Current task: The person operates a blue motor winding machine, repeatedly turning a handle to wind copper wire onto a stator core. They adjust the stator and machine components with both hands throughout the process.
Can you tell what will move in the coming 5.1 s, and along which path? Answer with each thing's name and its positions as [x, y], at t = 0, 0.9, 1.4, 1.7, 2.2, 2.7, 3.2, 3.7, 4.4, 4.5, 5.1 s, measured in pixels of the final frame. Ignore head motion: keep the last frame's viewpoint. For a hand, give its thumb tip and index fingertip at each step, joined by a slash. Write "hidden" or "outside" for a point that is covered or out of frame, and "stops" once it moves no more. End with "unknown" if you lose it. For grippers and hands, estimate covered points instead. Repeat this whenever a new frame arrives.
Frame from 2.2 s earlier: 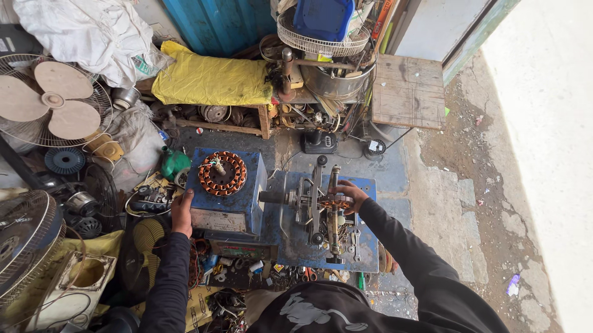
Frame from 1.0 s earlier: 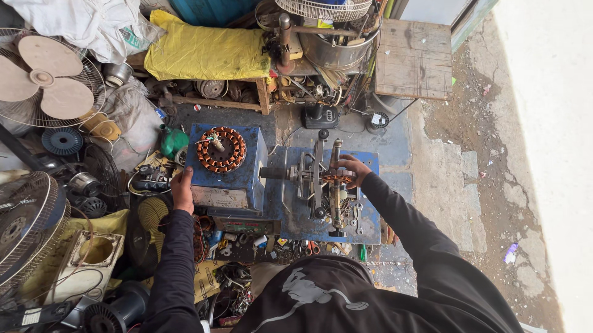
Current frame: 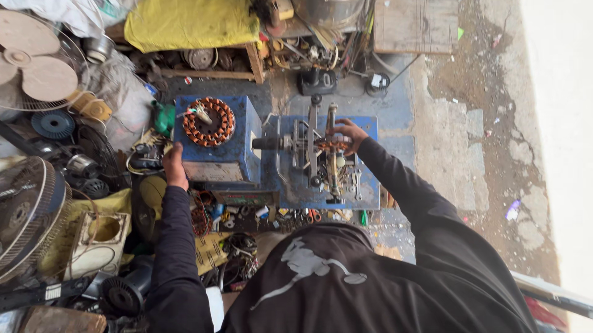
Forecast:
copper-wound stator core: [333, 144] [325, 142] [327, 144] [327, 144] [326, 145] [328, 146] [329, 144] [332, 147] [342, 143] [344, 141] [347, 138]
left hand: [177, 143]/[180, 149] [171, 139]/[175, 147] [173, 141]/[177, 150] [172, 141]/[176, 148] [172, 142]/[175, 152] [174, 141]/[176, 154] [176, 139]/[176, 149] [172, 142]/[171, 143] [320, 128]/[321, 128] [324, 133]/[324, 132] [345, 157]/[342, 155]
right hand: [331, 140]/[327, 129] [333, 155]/[319, 131] [326, 133]/[327, 123] [325, 133]/[325, 124] [325, 138]/[325, 121] [325, 133]/[329, 123] [331, 137]/[327, 126] [321, 161]/[338, 145] [343, 147]/[358, 133] [345, 143]/[347, 137] [362, 144]/[365, 140]

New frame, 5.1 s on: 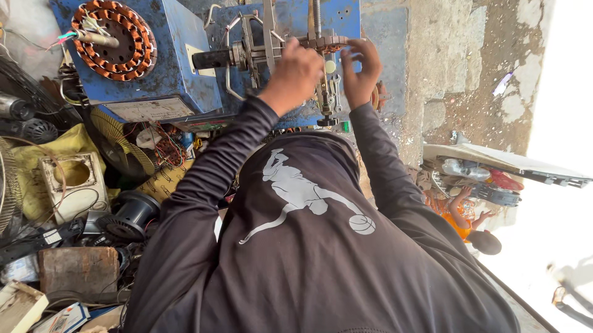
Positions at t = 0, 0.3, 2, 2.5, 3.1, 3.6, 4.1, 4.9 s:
copper-wound stator core: [323, 43] [326, 46] [311, 48] [303, 59] [287, 68] [301, 62] [313, 51] [309, 51]
metal lever with two black knobs: [270, 39] [270, 39] hidden hidden [264, 68] stops
right hand: [343, 49]/[348, 42] [329, 68]/[325, 55] [321, 58]/[335, 57] [310, 52]/[300, 49] [286, 36]/[283, 41] [296, 46]/[295, 24] [309, 28]/[308, 27] [308, 37]/[302, 32]

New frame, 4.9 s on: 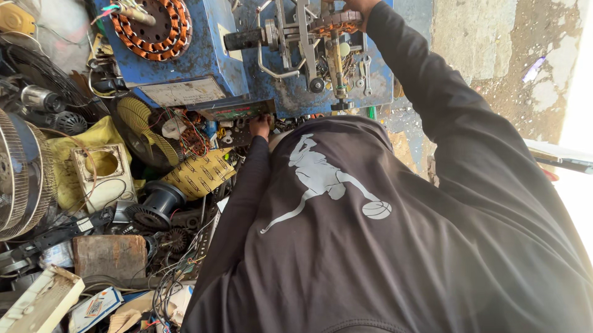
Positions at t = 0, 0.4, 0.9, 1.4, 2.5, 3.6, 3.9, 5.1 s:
left hand: [266, 107]/[270, 110] [265, 109]/[261, 113] [256, 110]/[256, 116] [124, 70]/[118, 73] [128, 67]/[122, 67] [131, 69]/[125, 66] [130, 67]/[124, 64] [130, 63]/[137, 62]
right hand: [334, 7]/[328, 2] [331, 9]/[327, 3] [329, 9]/[329, 1] outside outside stops

